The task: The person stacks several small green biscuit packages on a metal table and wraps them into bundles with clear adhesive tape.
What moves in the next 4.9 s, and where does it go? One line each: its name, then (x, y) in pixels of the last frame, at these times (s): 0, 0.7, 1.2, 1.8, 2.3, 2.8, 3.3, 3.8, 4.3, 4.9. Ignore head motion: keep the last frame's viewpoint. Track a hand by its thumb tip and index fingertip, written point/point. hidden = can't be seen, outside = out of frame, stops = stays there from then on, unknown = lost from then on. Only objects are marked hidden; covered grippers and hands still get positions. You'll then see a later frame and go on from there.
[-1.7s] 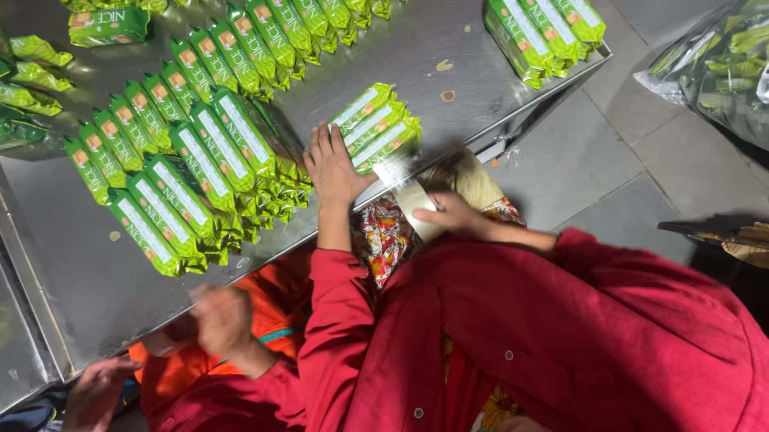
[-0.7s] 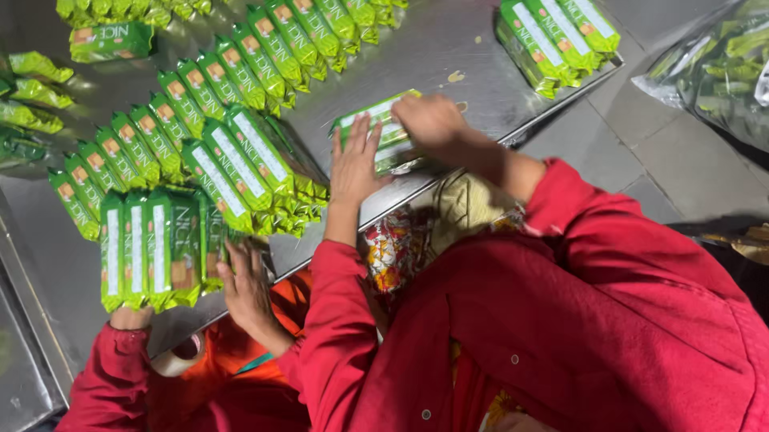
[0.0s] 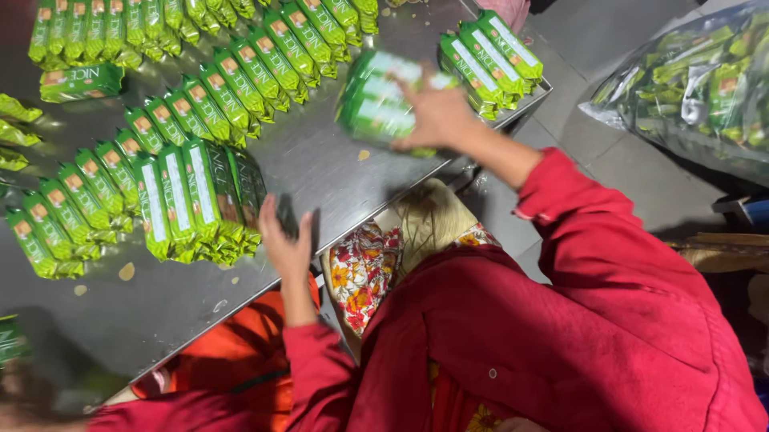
roll of clear adhesive tape: hidden hidden hidden (402, 220) (402, 220) (402, 220) (402, 233) (408, 251) (373, 235) (385, 232)
bundle of green biscuit packs: (394, 103) (493, 32) stops
bundle of green biscuit packs: hidden (302, 16) (336, 65) (341, 167) (340, 163) (340, 179) (325, 171) (325, 171) (345, 170) (351, 170)
left hand: (306, 216)/(271, 200) (311, 238)/(304, 239) (305, 236)/(300, 239) (391, 175)/(380, 164) (355, 201)/(279, 160) (361, 219)/(284, 184) (386, 226)/(374, 220) (392, 234)/(401, 225) (377, 255)/(349, 233) (303, 166)/(308, 163)
right hand: (400, 152)/(393, 73) (324, 66)/(302, 49) (335, 96)/(316, 82) (330, 141)/(319, 139) (360, 117)/(349, 111) (348, 128)/(340, 124) (392, 225)/(400, 216) (404, 232)/(407, 218) (304, 146)/(310, 145) (384, 228)/(394, 227)

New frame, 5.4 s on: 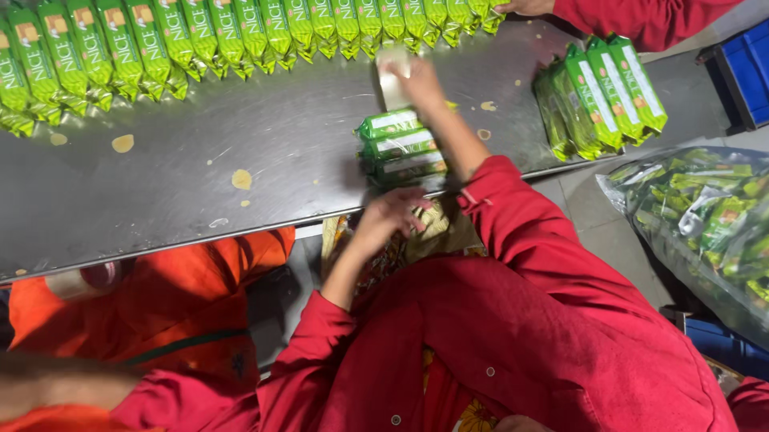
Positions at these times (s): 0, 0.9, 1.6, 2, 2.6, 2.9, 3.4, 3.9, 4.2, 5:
roll of clear adhesive tape: (394, 79) (436, 182) (410, 222) stops
bundle of green biscuit packs: (402, 146) (403, 130) (386, 140) (398, 130) (523, 80) (620, 75) (646, 80) stops
bundle of green biscuit packs: hidden hidden hidden hidden hidden hidden (410, 8) (419, 94) (419, 132) (401, 149)
left hand: (411, 209)/(420, 190) (408, 170)/(384, 116) (411, 172)/(390, 118) (362, 184)/(324, 142) (352, 182)/(320, 155) (348, 187)/(318, 163) (344, 186)/(326, 169) (358, 184)/(347, 159) (433, 175)/(439, 164) (401, 199)/(352, 131)
right hand: (386, 53)/(392, 58) (447, 186)/(446, 173) (413, 190)/(407, 184) (414, 133)/(421, 110) (506, 125)/(543, 38) (591, 93)/(656, 55) (398, 21)/outside (419, 128)/(407, 107) (445, 104)/(443, 88) (440, 124)/(429, 111)

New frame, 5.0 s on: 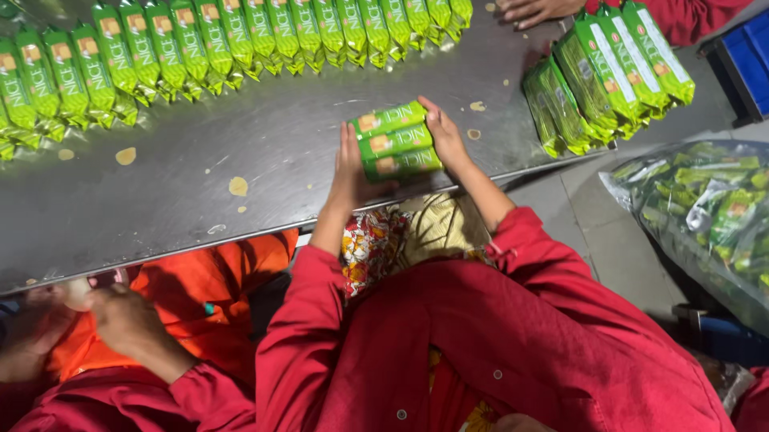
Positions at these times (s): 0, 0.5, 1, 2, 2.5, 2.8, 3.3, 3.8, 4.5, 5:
roll of clear adhesive tape: (404, 210) (404, 210) (417, 225) (412, 217) (405, 220) (424, 173) (380, 75) (419, 194) (400, 207) (400, 207)
bundle of green biscuit packs: (395, 142) (386, 138) (386, 138) (398, 156) (400, 152) (393, 147) (404, 134) (404, 120) (386, 119) (387, 107)
left hand: (396, 189)/(346, 124) (378, 198)/(350, 167) (408, 202)/(414, 196) (395, 190)/(388, 173) (376, 125)/(375, 127) (342, 119)/(348, 125) (409, 190)/(390, 129) (400, 163)/(371, 101) (398, 161)/(376, 110) (335, 153)/(286, 108)
right hand: (433, 116)/(422, 105) (464, 153)/(454, 152) (418, 237)/(418, 225) (373, 122)/(386, 124) (407, 215)/(421, 200) (435, 156)/(423, 152) (369, 86)/(384, 71) (418, 203)/(418, 189) (400, 174)/(398, 174) (362, 157)/(340, 105)

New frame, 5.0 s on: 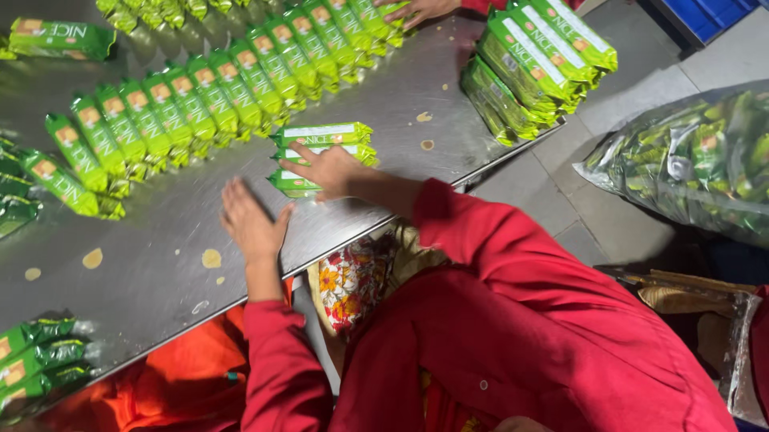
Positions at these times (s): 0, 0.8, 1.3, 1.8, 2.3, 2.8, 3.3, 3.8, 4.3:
roll of clear adhesive tape: (371, 241) (371, 241) (371, 241) (371, 241) (371, 241) (365, 232) (360, 225) (379, 265) (365, 234)
bundle of green biscuit packs: (322, 158) (428, 110) stops
bundle of green biscuit packs: hidden (289, 54) (299, 80) (325, 150) (335, 169) (334, 170) (321, 167) (321, 167) (330, 175)
left hand: (295, 207)/(234, 180) (287, 219)/(264, 211) (275, 222)/(255, 215) (359, 188)/(351, 185) (337, 213)/(270, 157) (348, 213)/(277, 165) (357, 227)/(344, 214) (369, 247)/(379, 243) (381, 250)/(344, 223)
right hand: (322, 203)/(285, 161) (359, 85)/(351, 70) (291, 111)/(277, 95) (322, 126)/(316, 116) (373, 135)/(362, 125) (359, 140)/(350, 131) (360, 229)/(362, 223) (391, 264)/(399, 251) (303, 131)/(306, 129)

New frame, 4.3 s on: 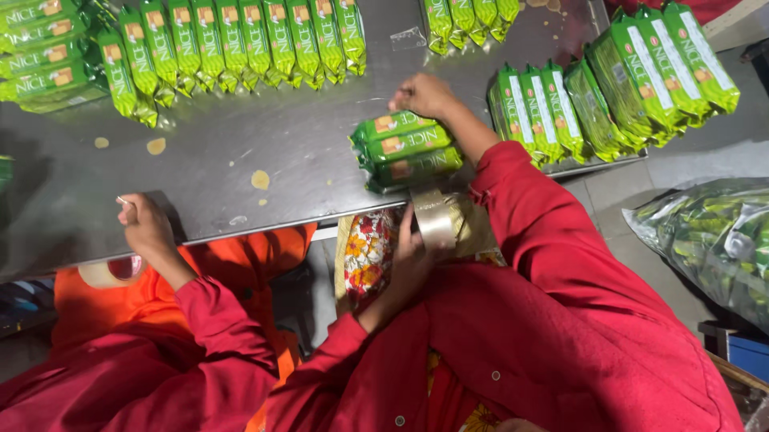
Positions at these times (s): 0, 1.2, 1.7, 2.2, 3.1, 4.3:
roll of clear adhesive tape: (433, 221) (401, 68) (421, 114) hidden hidden hidden
bundle of green biscuit packs: (406, 150) (417, 144) (397, 139) (399, 139) (372, 124) (557, 86)
bundle of green biscuit packs: (459, 22) (459, 22) (459, 22) (459, 22) (459, 22) outside
left hand: (441, 241)/(412, 203) (390, 196)/(441, 191) (411, 176)/(391, 121) (419, 185)/(393, 126) (388, 163)/(342, 138) (369, 151)/(346, 136)
right hand: (394, 99)/(397, 97) (392, 61)/(391, 56) (427, 126)/(423, 117) (441, 223)/(438, 220) (399, 125)/(392, 107) outside

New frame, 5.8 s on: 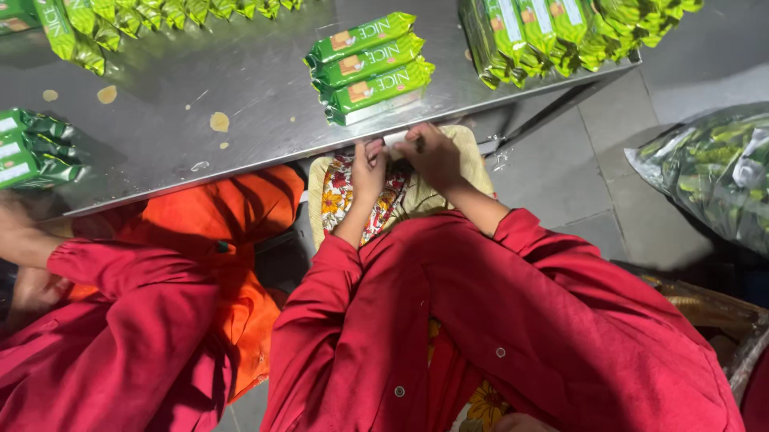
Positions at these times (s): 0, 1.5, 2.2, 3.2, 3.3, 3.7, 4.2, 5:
roll of clear adhesive tape: (396, 144) (410, 147) outside (426, 164) (418, 164) (405, 140) hidden hidden
bundle of green biscuit packs: (649, 12) (649, 12) (649, 12) (649, 12) (649, 12) (649, 12) (649, 12) outside
bundle of green biscuit packs: (529, 34) (529, 34) (529, 34) (529, 34) (529, 34) (529, 34) (529, 34) outside
bundle of green biscuit packs: (370, 67) (388, 81) (377, 79) (407, 64) (401, 66) (385, 68) (391, 36) (480, 25)
left hand: (386, 149)/(375, 140) (404, 126)/(390, 111) (308, 77)/(351, 77) (395, 106)/(368, 33) (390, 110)/(365, 36) (411, 98)/(378, 30) (403, 74)/outside (476, 4)/outside
right hand: (400, 146)/(415, 140) (370, 3)/(375, 1) (430, 2)/outside (425, 165)/(431, 153) (424, 170)/(432, 154) (419, 137)/(414, 129) (500, 142)/(490, 125) outside

